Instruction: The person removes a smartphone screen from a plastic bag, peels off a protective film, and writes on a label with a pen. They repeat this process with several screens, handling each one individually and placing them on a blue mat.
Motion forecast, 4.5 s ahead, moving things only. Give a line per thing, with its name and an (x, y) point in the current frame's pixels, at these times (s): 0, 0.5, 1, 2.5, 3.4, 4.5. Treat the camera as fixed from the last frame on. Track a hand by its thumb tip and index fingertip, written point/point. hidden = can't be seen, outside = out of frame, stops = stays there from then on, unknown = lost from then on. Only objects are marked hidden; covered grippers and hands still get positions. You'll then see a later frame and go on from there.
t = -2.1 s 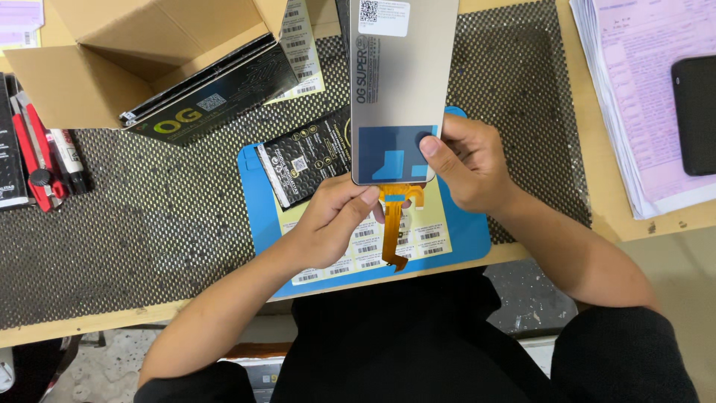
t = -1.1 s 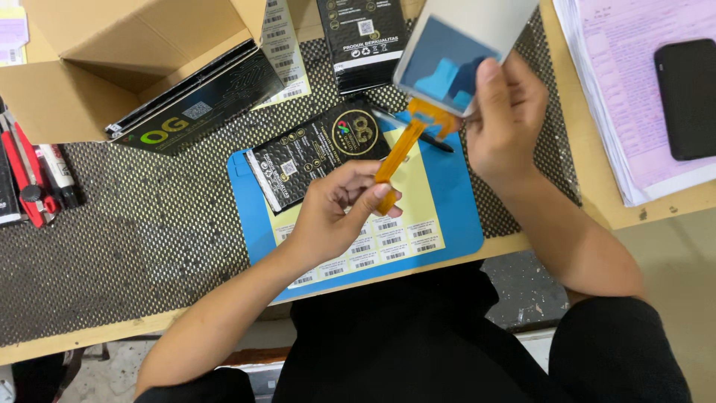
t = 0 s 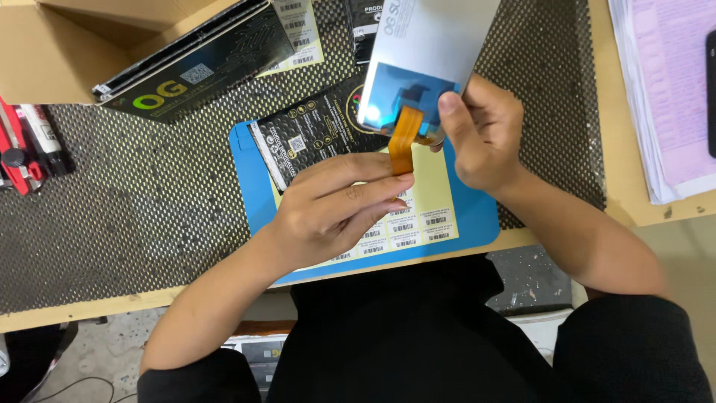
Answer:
smartphone screen with orange flex cable: (431, 45) (470, 28) outside (365, 145) (342, 63) (394, 35)
clear printed protective film: hidden hidden hidden hidden (342, 63) (394, 35)
left hand: (401, 205)/(410, 180) (401, 202)/(409, 181) (418, 219)/(423, 192) (401, 204)/(402, 206) (251, 112)/(249, 88) (362, 124)/(342, 79)
right hand: (444, 98)/(447, 128) (493, 73)/(483, 108) (594, 15)/(560, 60) (414, 161)/(406, 186) (435, 81)/(453, 24) (406, 115)/(405, 109)

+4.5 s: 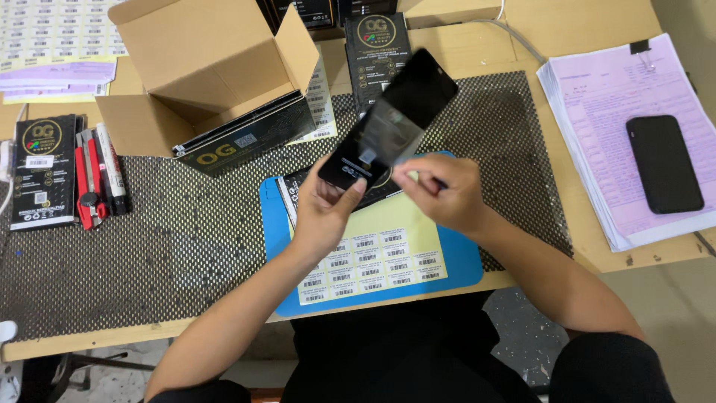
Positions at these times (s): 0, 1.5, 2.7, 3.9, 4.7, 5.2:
smartphone screen with orange flex cable: (388, 121) (355, 106) (400, 186) (375, 142) (380, 130) (384, 138)
clear printed protective film: (388, 121) (357, 201) (402, 161) (394, 139) (380, 130) (384, 138)
left hand: (365, 181)/(351, 149) (335, 189)/(308, 138) (336, 168)/(360, 183) (321, 159)/(339, 178) (332, 171)/(346, 143) (332, 172)/(347, 146)
right hand: (397, 174)/(396, 170) (420, 223)/(420, 224) (475, 121)/(471, 124) (491, 113)/(489, 118) (385, 206)/(362, 173) (423, 143)/(433, 86)

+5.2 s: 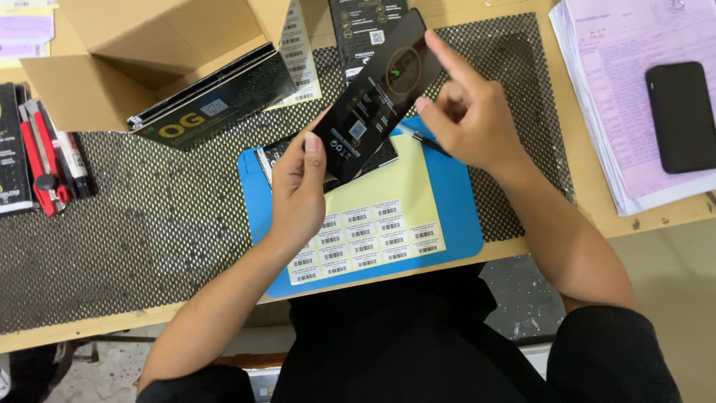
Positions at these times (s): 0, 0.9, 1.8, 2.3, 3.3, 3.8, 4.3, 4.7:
smartphone screen with orange flex cable: (375, 97) (374, 105) (379, 97) (377, 78) (365, 91) (403, 151) (399, 140) (372, 127)
clear printed protective film: (375, 97) (376, 105) (390, 101) (377, 78) (365, 91) hidden hidden hidden
left hand: (314, 141)/(331, 109) (348, 152)/(344, 117) (347, 148)/(338, 122) (332, 144)/(324, 100) (318, 133)/(315, 96) (347, 172)/(370, 132) (364, 209)/(381, 179) (366, 197)/(360, 129)
right hand: (420, 102)/(431, 31) (442, 77)/(437, 88) (501, 46)/(483, 61) (370, 172)/(346, 156) (462, 73)/(453, 26) (444, 134)/(462, 116) (491, 60)/(461, 48) (426, 238)/(413, 225)

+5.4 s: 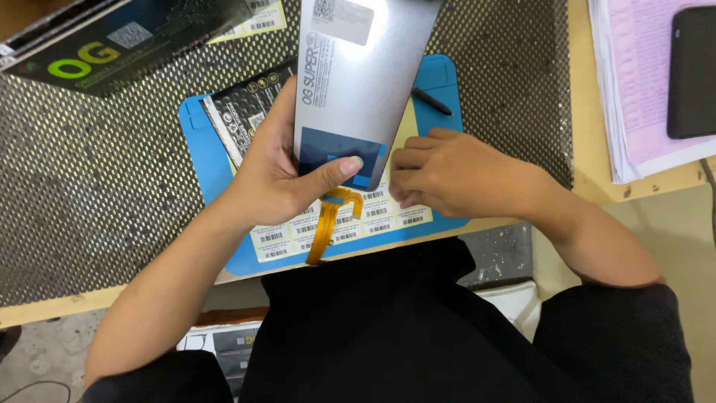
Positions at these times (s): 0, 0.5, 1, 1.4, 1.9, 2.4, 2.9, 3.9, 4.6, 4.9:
smartphone screen with orange flex cable: (360, 76) (370, 58) (359, 73) (341, 59) (326, 125) (327, 92) (353, 106) (344, 103) stops
clear pen with black grip: (423, 96) (423, 96) (414, 85) (407, 78) (400, 69) (421, 55) (458, 80) (430, 95) stops
white barcode sticker: (411, 201) (442, 187) (377, 88) (328, 57) (318, 117) (320, 92) (345, 108) stops
left hand: (356, 164)/(340, 76) (359, 159)/(353, 88) (364, 147)/(357, 103) (356, 139)/(343, 93) (287, 88)/(330, 103) (287, 76)/(339, 100) (336, 113)/(330, 91) (339, 118)/(327, 88) stops
right hand: (400, 201)/(404, 196) (446, 190)/(451, 192) (385, 75)/(370, 1) (358, 45)/outside (381, 83)/(378, 44) (438, 91)/(437, 77) (370, 107)/(389, 88) (354, 78)/(375, 102) (356, 76)/(379, 101) (360, 76)/(384, 101)

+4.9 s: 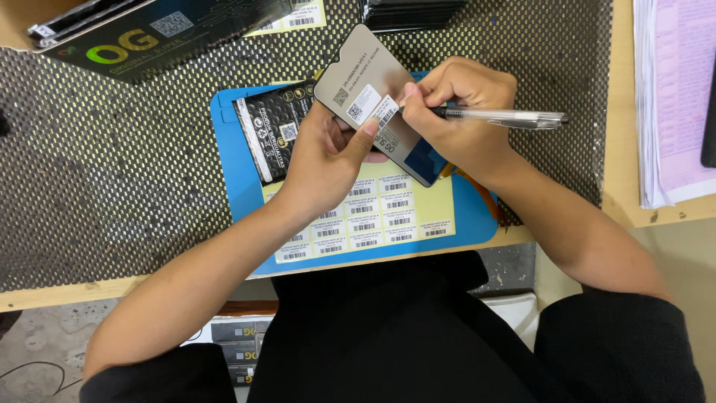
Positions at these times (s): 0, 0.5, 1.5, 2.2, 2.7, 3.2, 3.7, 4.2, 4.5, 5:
clear pen with black grip: (487, 115) (485, 112) (502, 15) (473, 28) (469, 33) (465, 34) stops
right hand: (406, 83)/(429, 111) (405, 83)/(427, 111) (447, 50)/(475, 59) (442, 60)/(448, 58) (441, 61)/(445, 60) stops

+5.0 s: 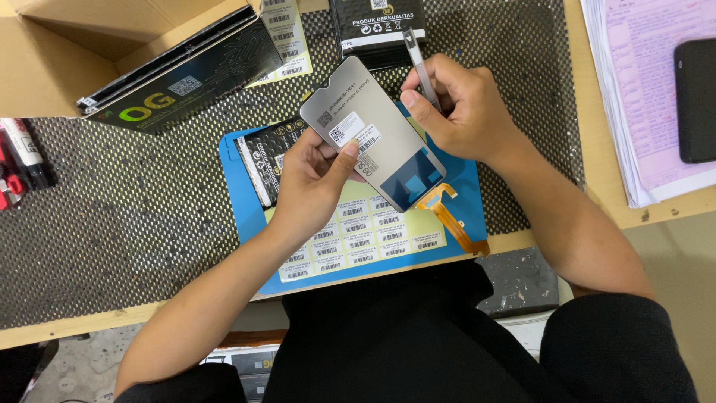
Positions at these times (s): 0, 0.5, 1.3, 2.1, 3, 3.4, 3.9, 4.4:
smartphone screen with orange flex cable: (373, 134) (374, 134) (372, 136) (371, 136) (373, 137) (374, 137) (373, 137) (393, 172)
clear pen with black grip: (423, 72) (423, 72) (421, 73) (419, 74) (416, 75) (416, 76) (413, 80) (406, 76)
white barcode sticker: (367, 139) (367, 139) (369, 145) (369, 147) (373, 151) (374, 151) (374, 152) (393, 189)
left hand: (355, 147)/(354, 121) (355, 146)/(355, 123) (355, 152)/(357, 122) (355, 155)/(358, 129) (359, 159)/(363, 131) (359, 159)/(363, 134) (359, 160)/(362, 133) (374, 195)/(380, 194)
right hand: (405, 96)/(410, 94) (405, 95)/(410, 94) (407, 96)/(409, 97) (401, 100)/(408, 99) (403, 102)/(408, 97) (403, 102)/(408, 97) (402, 105)/(407, 100) (393, 124)/(406, 105)

